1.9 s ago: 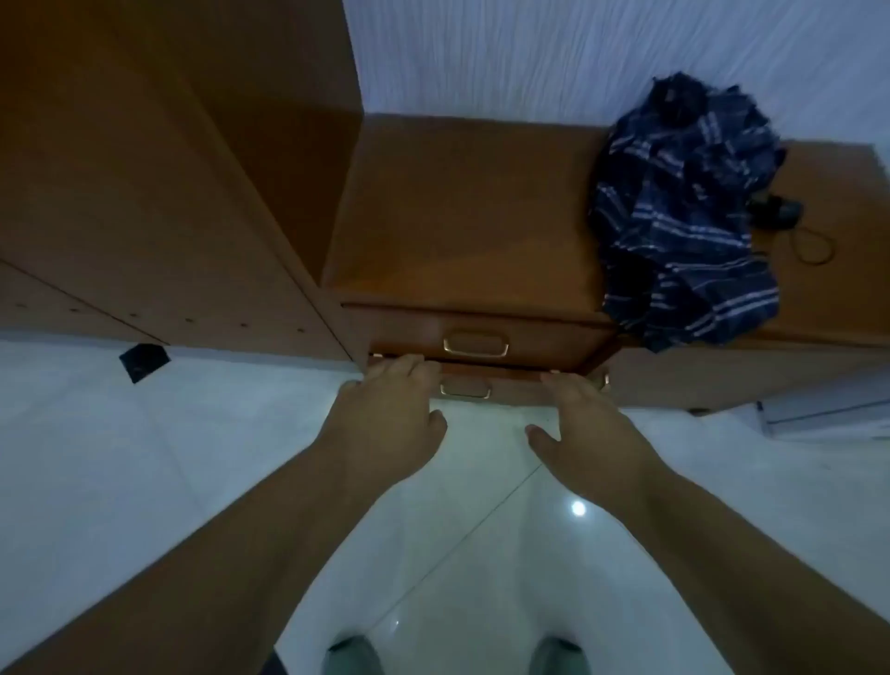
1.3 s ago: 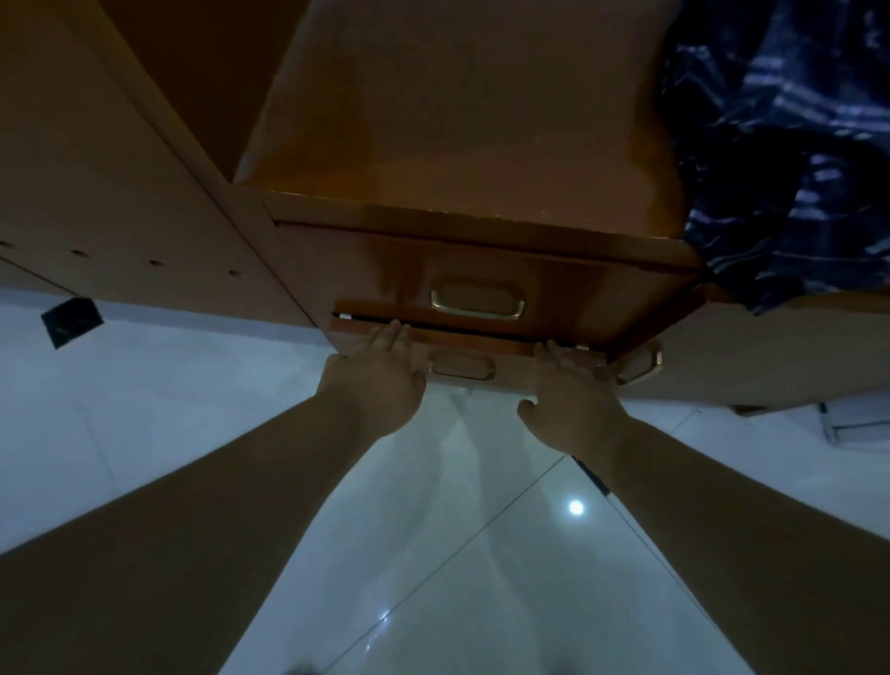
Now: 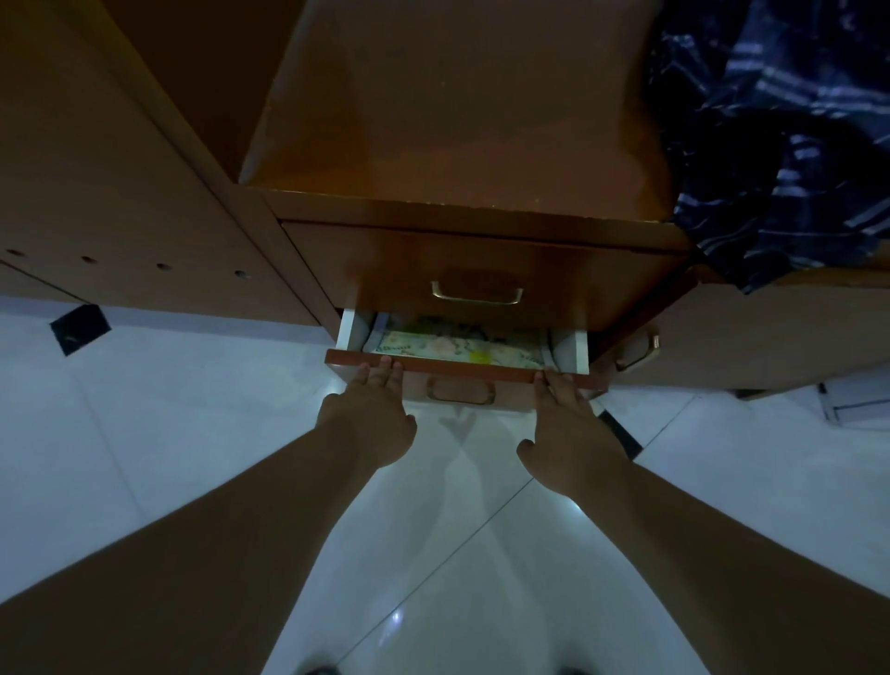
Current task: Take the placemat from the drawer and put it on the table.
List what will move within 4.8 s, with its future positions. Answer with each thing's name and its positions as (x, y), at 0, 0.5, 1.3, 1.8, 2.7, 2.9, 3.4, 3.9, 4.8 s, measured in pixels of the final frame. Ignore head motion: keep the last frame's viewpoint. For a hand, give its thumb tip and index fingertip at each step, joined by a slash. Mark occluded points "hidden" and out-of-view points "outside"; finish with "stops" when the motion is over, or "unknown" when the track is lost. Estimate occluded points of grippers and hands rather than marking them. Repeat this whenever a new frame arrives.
wooden drawer with brass handle: (463, 374) (462, 397) (459, 435) (458, 450) stops
green floral placemat stack: (459, 344) (459, 344) (459, 344) (459, 344) (459, 344) (459, 350) (459, 356) (444, 354) (454, 429)
left hand: (412, 408)/(396, 356) (410, 434)/(393, 379) (401, 485)/(386, 420) (402, 492)/(384, 434) (401, 417)/(386, 425) (396, 407)/(382, 418) (382, 386)/(386, 383) (375, 366)/(373, 349) (347, 443)/(346, 415)
right hand: (523, 434)/(542, 364) (522, 458)/(541, 387) (521, 500)/(542, 428) (520, 495)/(540, 434) (523, 421)/(539, 379) (524, 420)/(539, 380) (530, 419)/(531, 387) (546, 411)/(536, 406) (552, 450)/(568, 453)

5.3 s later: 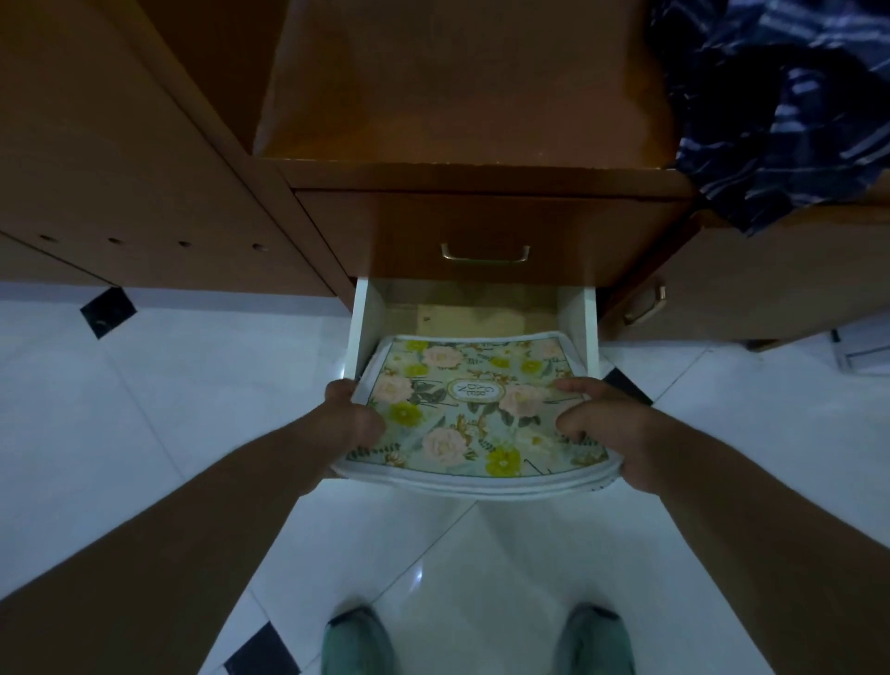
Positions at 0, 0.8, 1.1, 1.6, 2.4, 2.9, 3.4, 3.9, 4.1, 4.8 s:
green floral placemat stack: (476, 402) (489, 409) (564, 370) hidden hidden hidden hidden hidden hidden hidden
left hand: (378, 432)/(360, 393) (403, 410)/(408, 370) (390, 370)/(394, 273) unknown
right hand: (564, 437)/(547, 391) (574, 406)/(573, 378) (723, 388)/(717, 351) unknown

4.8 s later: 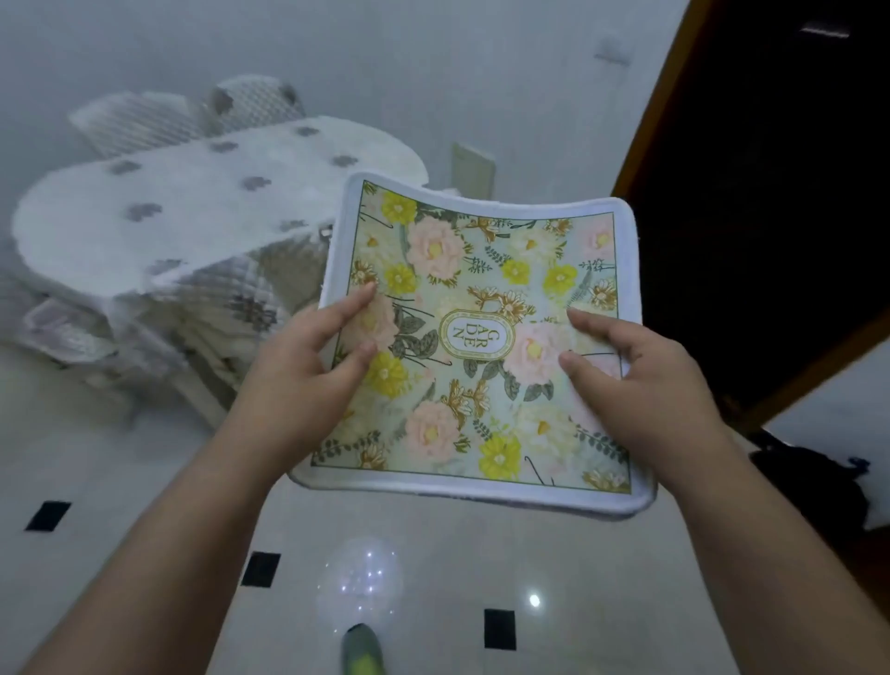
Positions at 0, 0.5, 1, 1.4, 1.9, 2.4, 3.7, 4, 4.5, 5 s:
green floral placemat stack: (477, 338) (285, 264) (248, 219) (256, 156) (251, 130) (219, 102) (252, 110) (249, 126) (258, 164) (257, 164)
left hand: (375, 337)/(374, 276) (184, 272)/(172, 218) (162, 226)/(146, 184) (187, 160)/(170, 124) (196, 127)/(180, 100) (163, 98)/(155, 75) (217, 123)/(210, 100) (216, 137)/(209, 123) (254, 195)/(231, 191) (251, 196)/(233, 189)
right hand: (566, 353)/(572, 307) (354, 262)/(359, 224) (303, 210)/(301, 182) (304, 142)/(298, 121) (292, 119)/(287, 103) (255, 95)/(254, 81) (295, 110)/(280, 99) (287, 123)/(275, 114) (292, 185)/(298, 176) (295, 188)/(297, 175)

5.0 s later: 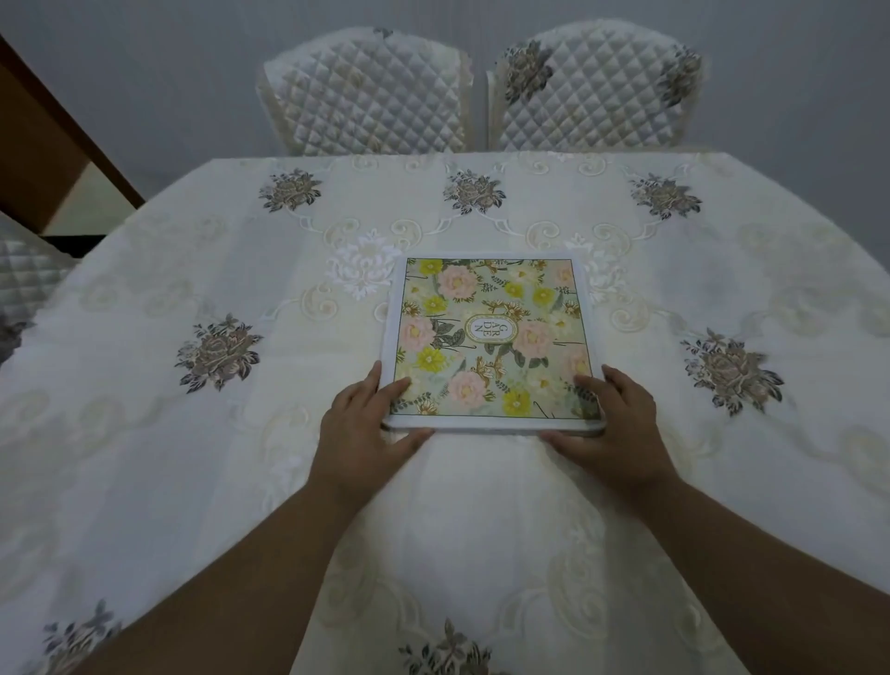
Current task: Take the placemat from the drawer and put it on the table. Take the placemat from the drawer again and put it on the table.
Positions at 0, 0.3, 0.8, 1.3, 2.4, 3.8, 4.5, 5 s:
right hand: (548, 437)/(577, 381) (553, 430)/(574, 391) (552, 432)/(578, 401) (541, 407)/(562, 374) unknown

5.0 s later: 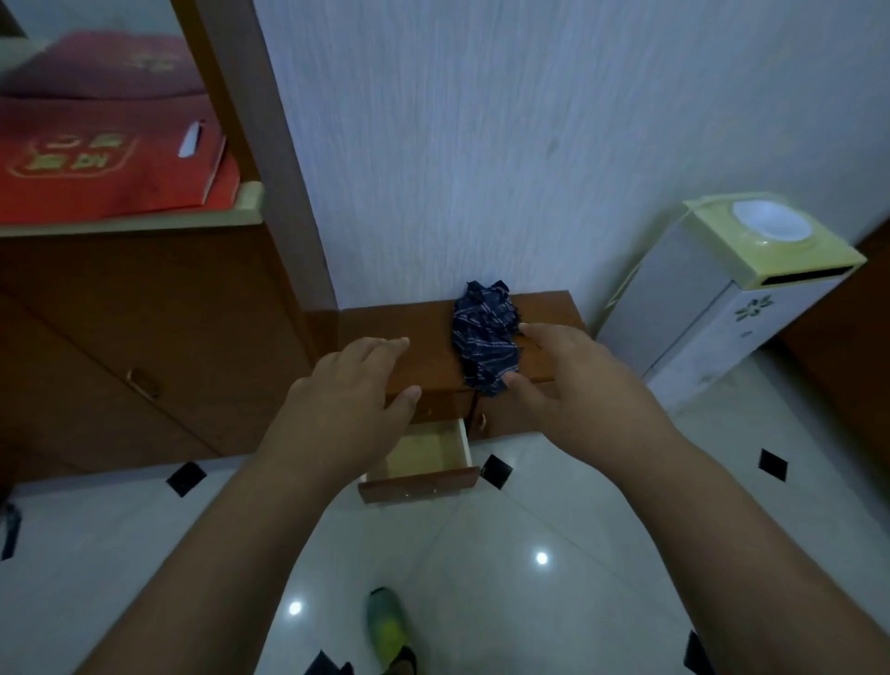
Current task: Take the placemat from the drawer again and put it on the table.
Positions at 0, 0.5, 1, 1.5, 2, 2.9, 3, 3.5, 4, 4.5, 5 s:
wooden drawer with brass handle: (438, 408) (438, 408) (438, 408) (438, 408) (414, 409) (415, 414) (415, 415) (416, 418) (416, 430) (419, 443) (418, 446)
left hand: (419, 380)/(406, 324) (401, 302)/(390, 272) (416, 362)/(408, 346) (410, 421)/(403, 404) (414, 438)/(411, 415) (399, 431)/(392, 406) (399, 431)/(390, 406) (400, 437)/(390, 409) (402, 451)/(393, 423) (407, 463)/(393, 439) (404, 466)/(393, 441)
right hand: (506, 369)/(524, 318) (454, 300)/(466, 269) (439, 348)/(441, 330) (424, 413)/(425, 400) (425, 437)/(421, 414) (433, 423)/(435, 401) (434, 426)/(437, 403) (434, 431)/(439, 405) (436, 447)/(442, 417) (440, 454)/(444, 430) (440, 456)/(444, 433)

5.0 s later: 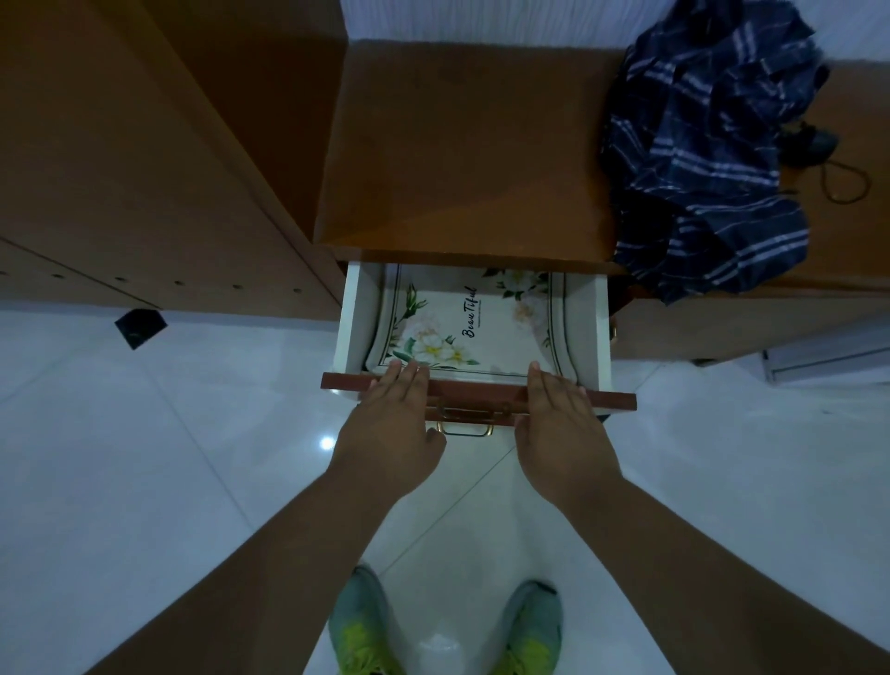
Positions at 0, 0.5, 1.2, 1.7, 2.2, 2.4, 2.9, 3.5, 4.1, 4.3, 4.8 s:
white 'Beautiful' placemat stack: (470, 320) (470, 320) (472, 329) (472, 329) (473, 327) (470, 325) (469, 371) (476, 382) (473, 398) (471, 387) (484, 316)
left hand: (438, 419)/(423, 357) (414, 359)/(408, 324) (419, 375)/(405, 351) unknown
right hand: (522, 411)/(539, 362) (538, 356)/(552, 331) (541, 379)/(547, 364) (542, 381)/(548, 363) (544, 379)/(550, 355) (558, 366)/(551, 351) (558, 388)/(562, 374) (558, 418)/(547, 387) (548, 439)/(557, 375) (552, 422)/(571, 375) (588, 369)/(612, 333)

